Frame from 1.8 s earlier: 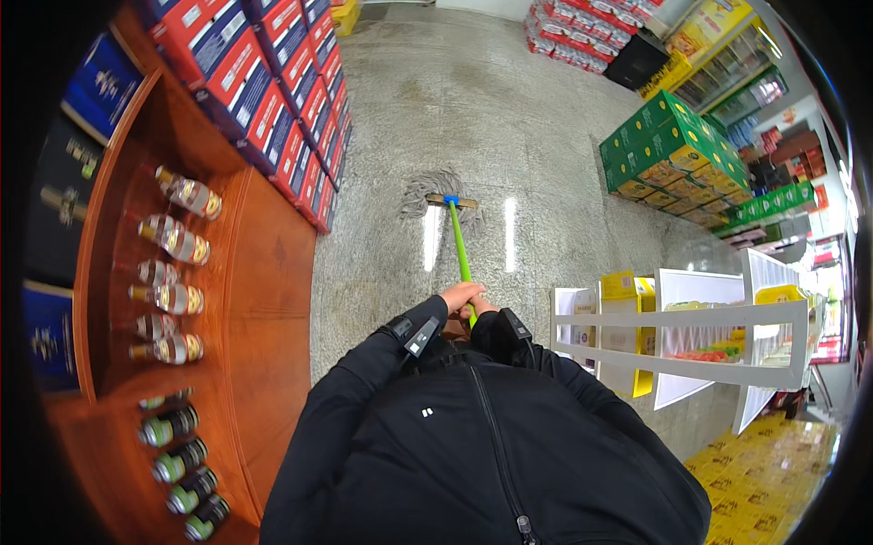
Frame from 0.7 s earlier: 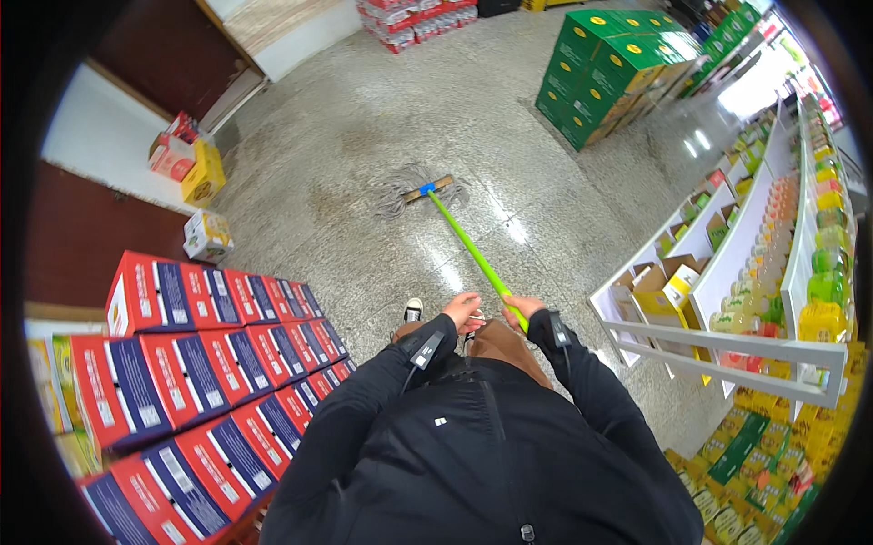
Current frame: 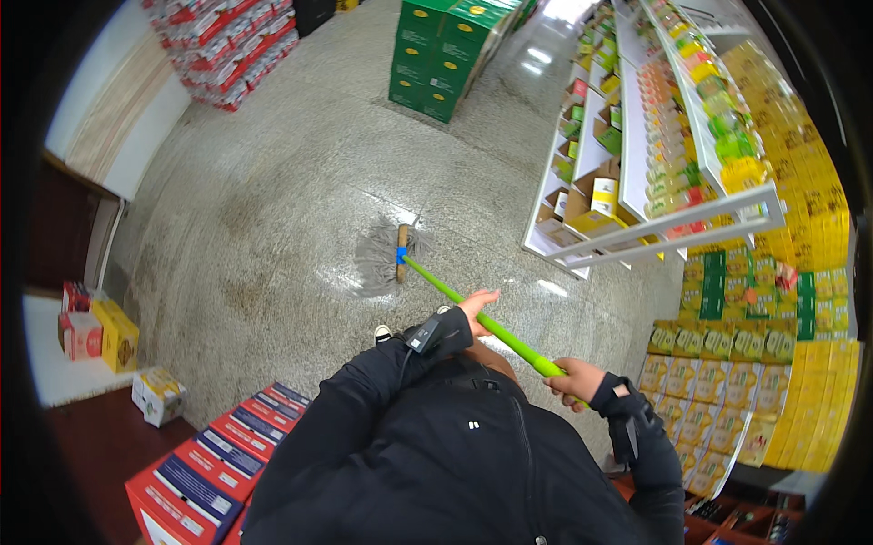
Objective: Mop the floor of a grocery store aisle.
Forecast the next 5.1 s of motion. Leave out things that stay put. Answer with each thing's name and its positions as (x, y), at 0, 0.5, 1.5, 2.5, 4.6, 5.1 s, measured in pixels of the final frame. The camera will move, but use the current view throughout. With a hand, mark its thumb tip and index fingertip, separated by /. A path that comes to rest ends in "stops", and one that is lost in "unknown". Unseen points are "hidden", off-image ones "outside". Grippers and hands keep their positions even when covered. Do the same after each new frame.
string mop with green handle: (446, 290) (498, 279) (501, 295) (506, 268) (564, 70) (572, 56)
left hand: (500, 297)/(493, 294) (541, 324)/(537, 314) (527, 343)/(518, 345) (528, 323)/(528, 316) (568, 102)/(565, 102) (573, 85)/(573, 84)
right hand: (555, 381)/(554, 381) (565, 443)/(576, 419) (543, 437)/(545, 416) (541, 348)/(536, 350) (579, 81)/(576, 82) (583, 68)/(581, 68)

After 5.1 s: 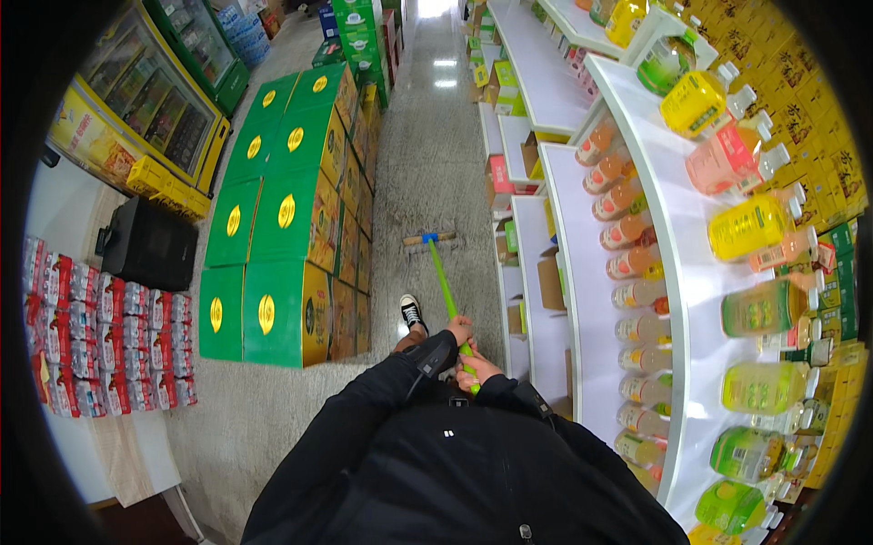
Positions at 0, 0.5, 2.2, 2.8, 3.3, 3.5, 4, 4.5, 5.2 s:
string mop with green handle: (443, 281) (424, 184) (418, 46) (420, 7) outside outside outside outside outside
left hand: (471, 335)/(472, 324) (451, 226)/(448, 216) outside outside (441, 3)/(440, 7) (445, 3)/(447, 5) outside outside outside
right hand: (465, 354)/(462, 362) (447, 235)/(447, 238) (429, 64)/(430, 66) (424, 20)/(422, 21) outside/(437, 1) outside outside outside outside

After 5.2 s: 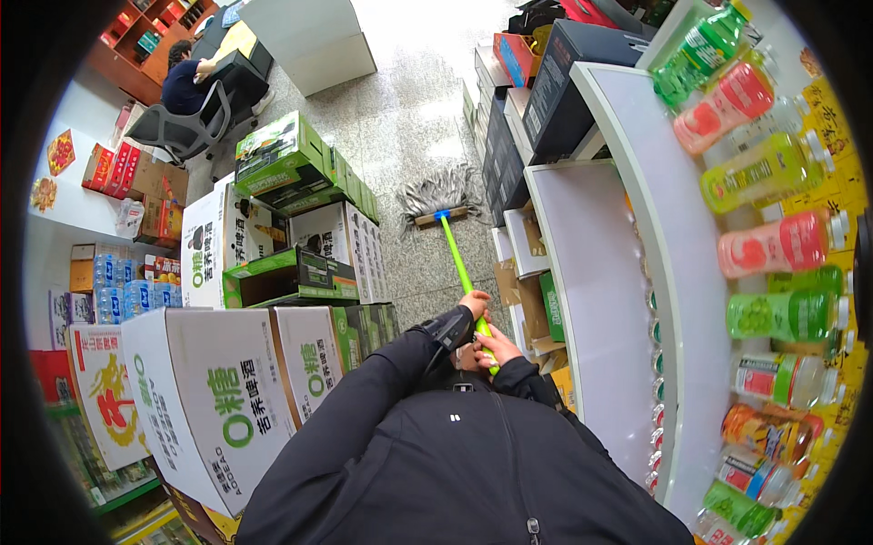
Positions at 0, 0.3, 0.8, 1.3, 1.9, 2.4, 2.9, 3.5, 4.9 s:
string mop with green handle: (457, 256) (449, 203) (415, 121) (404, 64) (407, 19) outside outside outside outside
left hand: (487, 309)/(488, 299) (484, 258)/(486, 250) (463, 160)/(465, 155) (440, 93)/(441, 90) (426, 44)/(430, 42) (424, 19)/(427, 19) (419, 2)/(422, 2) outside outside
right hand: (481, 340)/(480, 329) (477, 271)/(479, 266) (446, 140)/(443, 140) (419, 70)/(419, 71) (410, 17)/(412, 19) outside outside outside outside

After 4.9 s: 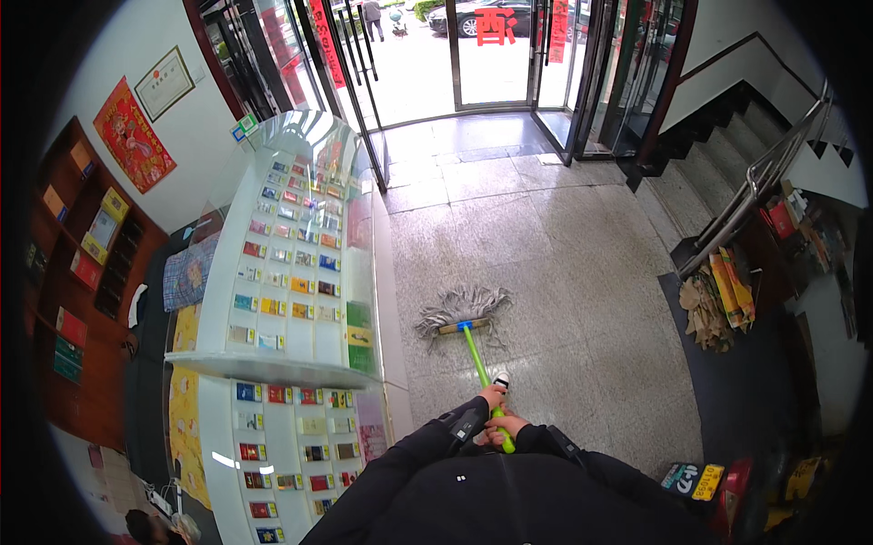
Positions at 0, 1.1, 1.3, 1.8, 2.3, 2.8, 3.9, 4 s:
string mop with green handle: (479, 362) (437, 193) (432, 179) (451, 161) (504, 146) (565, 151) (640, 278) (640, 282)
left hand: (502, 400)/(504, 391) (466, 232)/(468, 229) (459, 215)/(461, 213) (476, 193)/(476, 192) (525, 180)/(524, 180) (577, 194)/(575, 193) (596, 254)/(593, 264) (597, 258)/(594, 268)
right hand: (486, 424)/(491, 427) (449, 215)/(454, 217) (441, 198)/(445, 200) (469, 174)/(471, 178) (530, 157)/(531, 161) (584, 159)/(581, 163) (605, 240)/(603, 234) (606, 246)/(605, 238)

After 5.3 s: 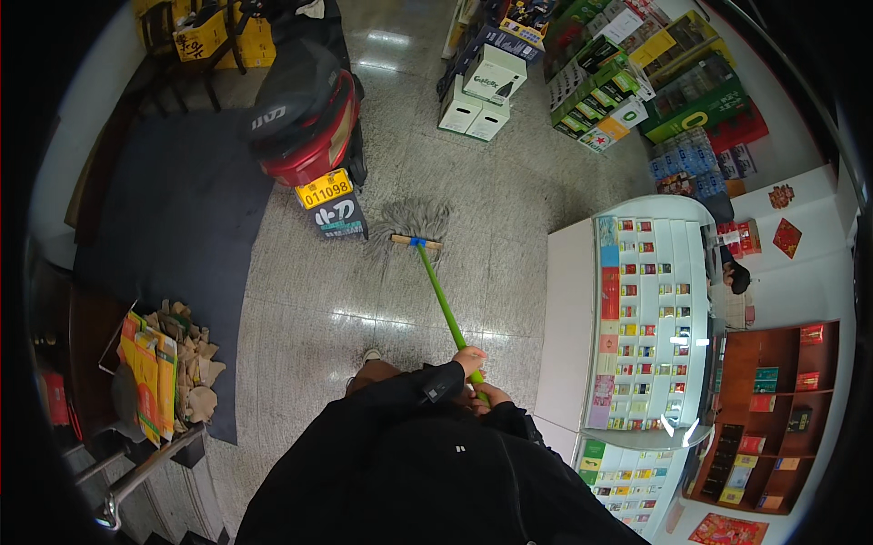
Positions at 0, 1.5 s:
string mop with green handle: (441, 293) (438, 63)
left hand: (481, 361)/(485, 357) (475, 99)/(471, 95)
right hand: (475, 387)/(474, 388) (480, 88)/(477, 91)

